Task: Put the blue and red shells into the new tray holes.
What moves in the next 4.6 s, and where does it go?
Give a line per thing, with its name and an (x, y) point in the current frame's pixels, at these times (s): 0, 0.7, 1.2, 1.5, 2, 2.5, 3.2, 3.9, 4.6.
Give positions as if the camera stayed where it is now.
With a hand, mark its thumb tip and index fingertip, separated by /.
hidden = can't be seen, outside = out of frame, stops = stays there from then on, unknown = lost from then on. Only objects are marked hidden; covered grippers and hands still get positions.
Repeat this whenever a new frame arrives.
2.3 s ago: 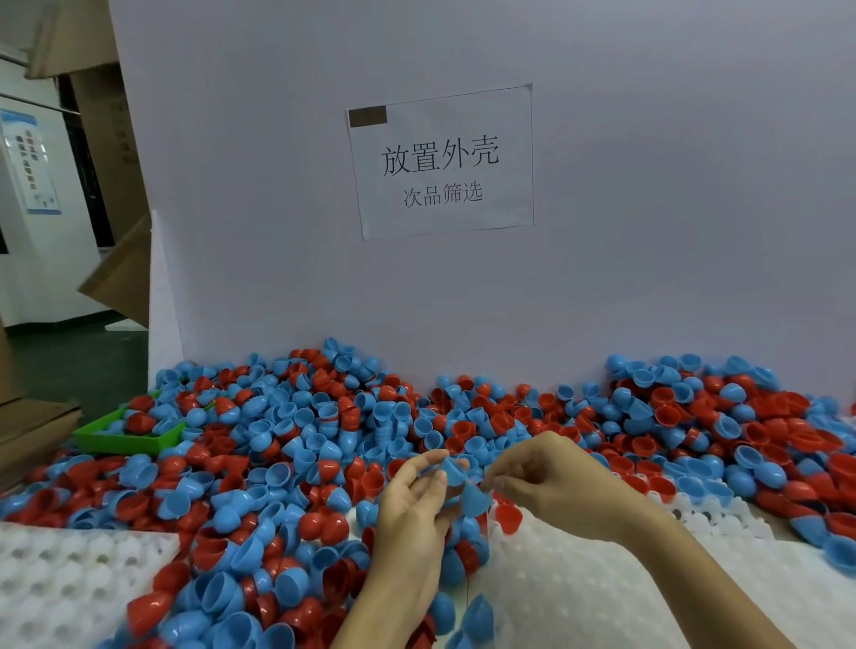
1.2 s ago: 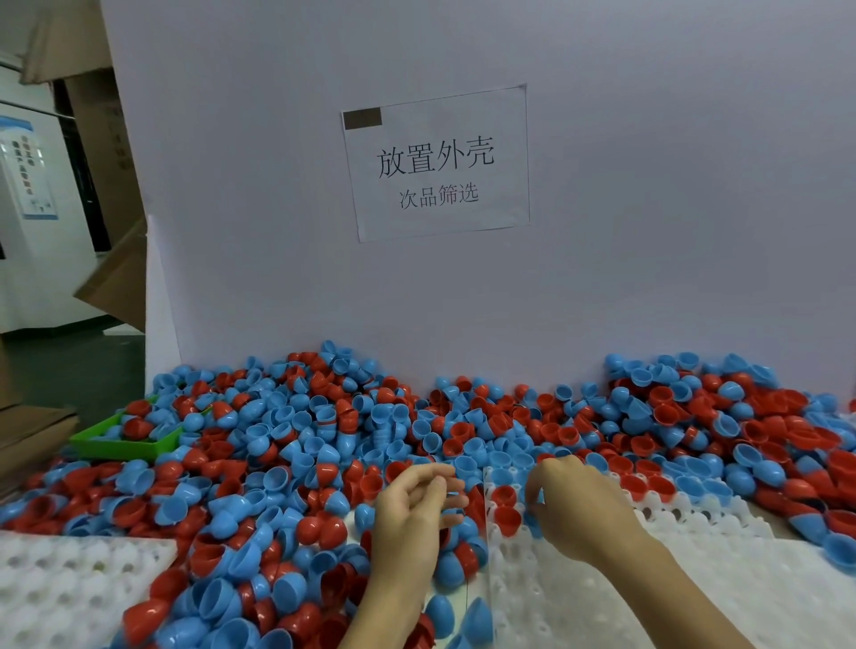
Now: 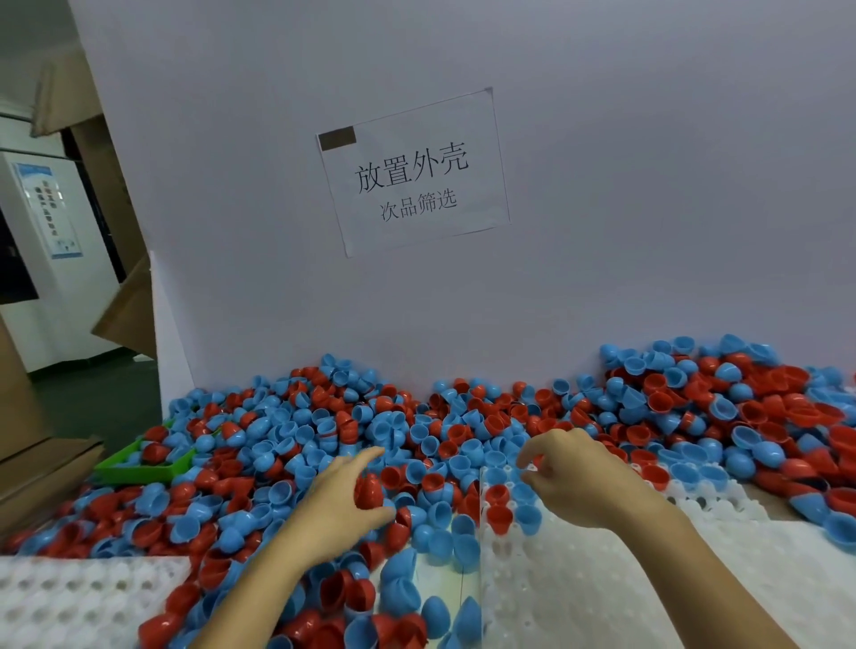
handful of blue and red shells: hidden hidden hidden hidden (373, 453) (418, 480) (418, 494) (409, 490) (399, 500)
red shell: hidden hidden hidden hidden hidden hidden (471, 451) (486, 460) (195, 315)
left hand: (395, 505)/(386, 444) (395, 483)/(398, 442) (436, 500)/(399, 434) (429, 475)/(408, 438) (393, 459)/(385, 438) (417, 452)/(413, 433) (420, 474)/(415, 453) (422, 484)/(405, 448) (417, 487)/(406, 457)
right hand: (518, 468)/(509, 455) (522, 473)/(512, 458) (520, 473)/(510, 458) (525, 466)/(517, 451) (525, 464)/(515, 448) (480, 456)/(468, 439) (467, 438)/(449, 442) (471, 444)/(462, 458) (449, 426)/(427, 393)

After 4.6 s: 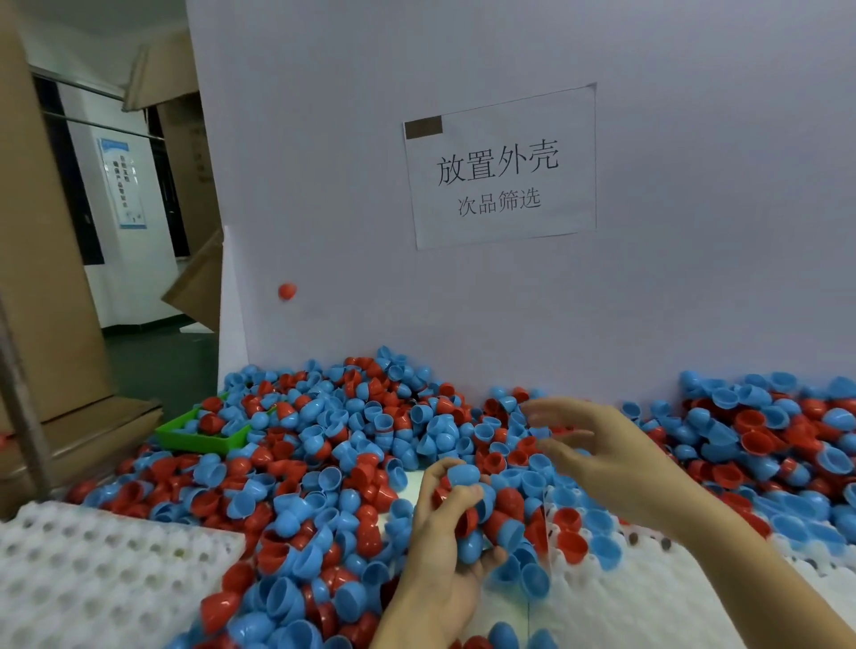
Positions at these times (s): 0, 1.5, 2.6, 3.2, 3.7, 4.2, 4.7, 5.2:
handful of blue and red shells: (476, 511) (474, 510) (467, 507) (443, 499) (442, 501) (469, 510) (478, 510) (487, 515)
blue shell: hidden hidden hidden hidden (529, 517) (643, 517) (638, 554) (646, 565)
left hand: (499, 501)/(484, 466) (499, 502)/(482, 467) (487, 494)/(468, 462) (453, 483)/(437, 457) (459, 486)/(440, 457) (483, 493)/(466, 464) (493, 500)/(476, 467) (502, 505)/(490, 469)
right hand: (535, 439)/(513, 401) (528, 469)/(508, 468) (596, 471)/(585, 468) (542, 543)/(503, 546) (534, 529)/(514, 524) (633, 504)/(650, 525) (639, 542)/(641, 544) (520, 473)/(511, 468)

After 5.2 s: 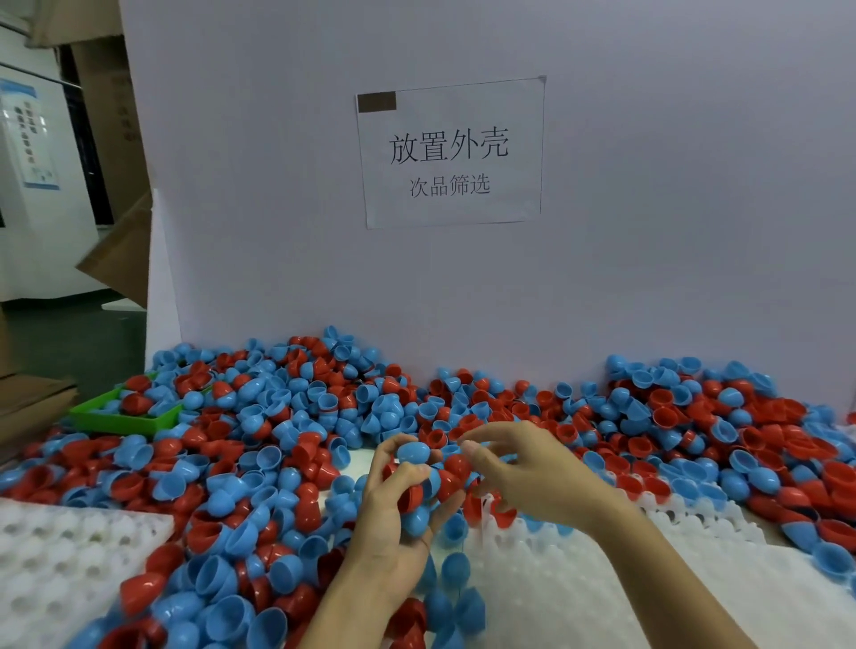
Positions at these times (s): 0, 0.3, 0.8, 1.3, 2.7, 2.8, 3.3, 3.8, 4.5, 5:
handful of blue and red shells: (424, 484) (423, 486) (439, 499) (435, 506) (425, 497) (422, 488) (430, 484) (411, 476) (425, 492) (453, 515)
red shell: hidden (461, 463) (465, 433) (469, 420) (452, 450) (452, 449) (493, 452) (593, 513) (593, 524) (593, 524)
left hand: (438, 474)/(429, 441) (443, 480)/(436, 443) (465, 493)/(460, 456) (471, 470)/(471, 468) (465, 464)/(454, 452) (466, 463)/(450, 438) (465, 477)/(462, 445) (441, 457)/(440, 445) (446, 445)/(450, 448) (467, 460)/(482, 463)
right hand: (458, 445)/(450, 442) (454, 452)/(454, 443) (467, 434)/(457, 410) (474, 422)/(469, 397) (483, 454)/(448, 454) (477, 451)/(450, 458) (478, 444)/(481, 452) (596, 503)/(601, 509) (506, 452)/(510, 471) (464, 465)/(453, 450)

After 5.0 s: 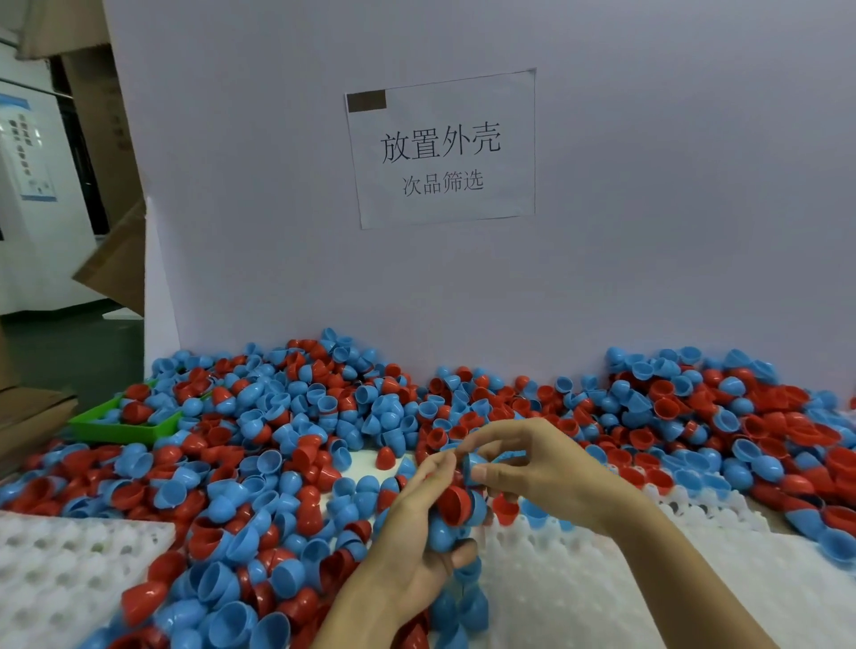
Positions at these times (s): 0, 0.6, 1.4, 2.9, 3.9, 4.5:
blue shell: (472, 467) (464, 458) (555, 444) hidden (628, 519) (628, 519)
red shell: hidden hidden hidden (455, 456) (643, 507) hidden
red shell: hidden hidden hidden (456, 495) (470, 491) (476, 490)
left hand: (466, 458)/(481, 460) (458, 451)/(462, 457) (475, 461)/(470, 475) (447, 464)/(458, 480) (490, 496)/(477, 478) (479, 467)/(489, 477)
right hand: (462, 463)/(451, 449) (450, 475)/(471, 473) (554, 450)/(546, 446) (462, 447)/(464, 459) (650, 494)/(648, 500) (486, 509)/(471, 445)

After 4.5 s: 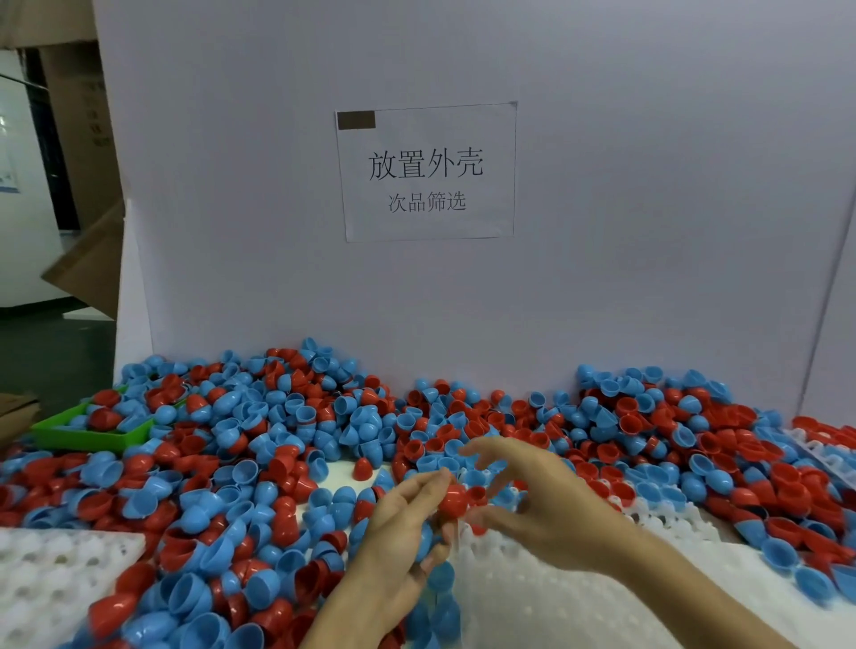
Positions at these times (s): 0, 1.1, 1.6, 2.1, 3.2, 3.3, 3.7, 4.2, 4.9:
handful of blue and red shells: (439, 519) (424, 518) (425, 505) hidden hidden hidden hidden hidden hidden
blue shell: hidden (431, 526) (441, 488) hidden hidden hidden hidden hidden hidden
handful of blue and red shells: hidden hidden hidden hidden hidden hidden (540, 440) (508, 407) (420, 447)
left hand: (455, 479)/(464, 488) (428, 510)/(440, 495) (430, 487)/(431, 475) (463, 501)/(476, 494) (568, 436)/(529, 410) (573, 448)/(530, 412) (539, 450)/(531, 432) (510, 387)/(510, 394) (410, 415)/(415, 425)
right hand: (461, 519)/(449, 457) (439, 501)/(426, 468) (450, 487)/(435, 461) (447, 517)/(438, 462) (633, 444)/(610, 427) (640, 436)/(617, 418) (644, 438)/(621, 420) (635, 445)/(613, 427) (591, 444)/(577, 440)

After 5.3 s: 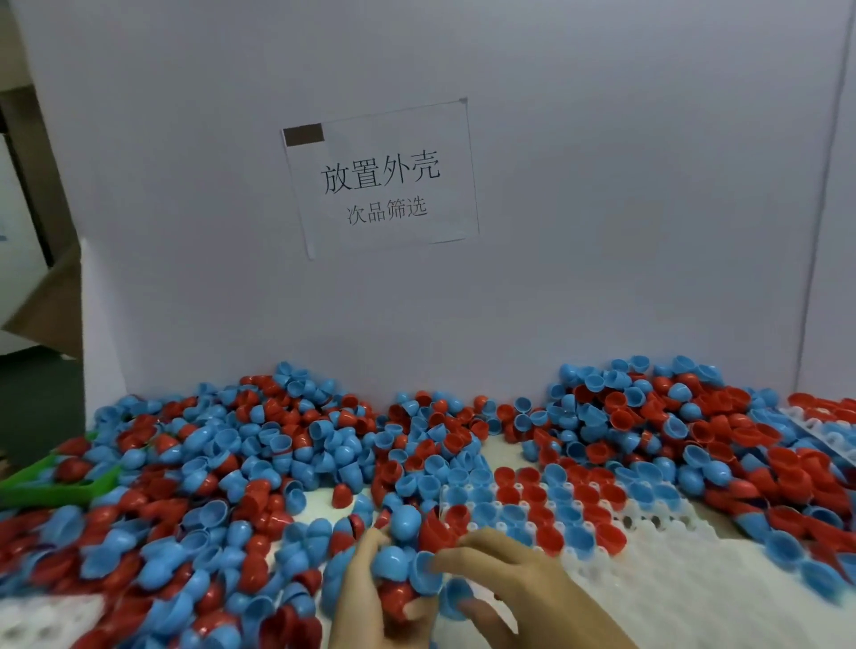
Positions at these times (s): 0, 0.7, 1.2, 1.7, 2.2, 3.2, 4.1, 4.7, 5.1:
handful of blue and red shells: (404, 569) (333, 512) (350, 550) (379, 556) (455, 612) (394, 569) (400, 535) (379, 540) (427, 548)
blue shell: (456, 597) (626, 482) (638, 536) (639, 539) stops
blue shell: hidden hidden hidden hidden (502, 561) (270, 345) hidden hidden hidden
red shell: hidden hidden hidden hidden hidden hidden (505, 522) (202, 393) hidden
left hand: (387, 515)/(405, 511) (343, 511)/(336, 468) (353, 511)/(357, 510) (389, 516)/(389, 510) (506, 592)/(501, 536) (395, 518)/(410, 525) (396, 516)/(405, 510) (399, 502)/(411, 522) (450, 543)/(457, 524)
right hand: (438, 595)/(405, 558) (634, 477)/(615, 461) (648, 528)/(631, 524) (600, 497)/(575, 482) (491, 576)/(460, 539) (421, 448)/(426, 359) (492, 533)/(483, 510) (422, 495)/(406, 423) (462, 546)/(451, 557)

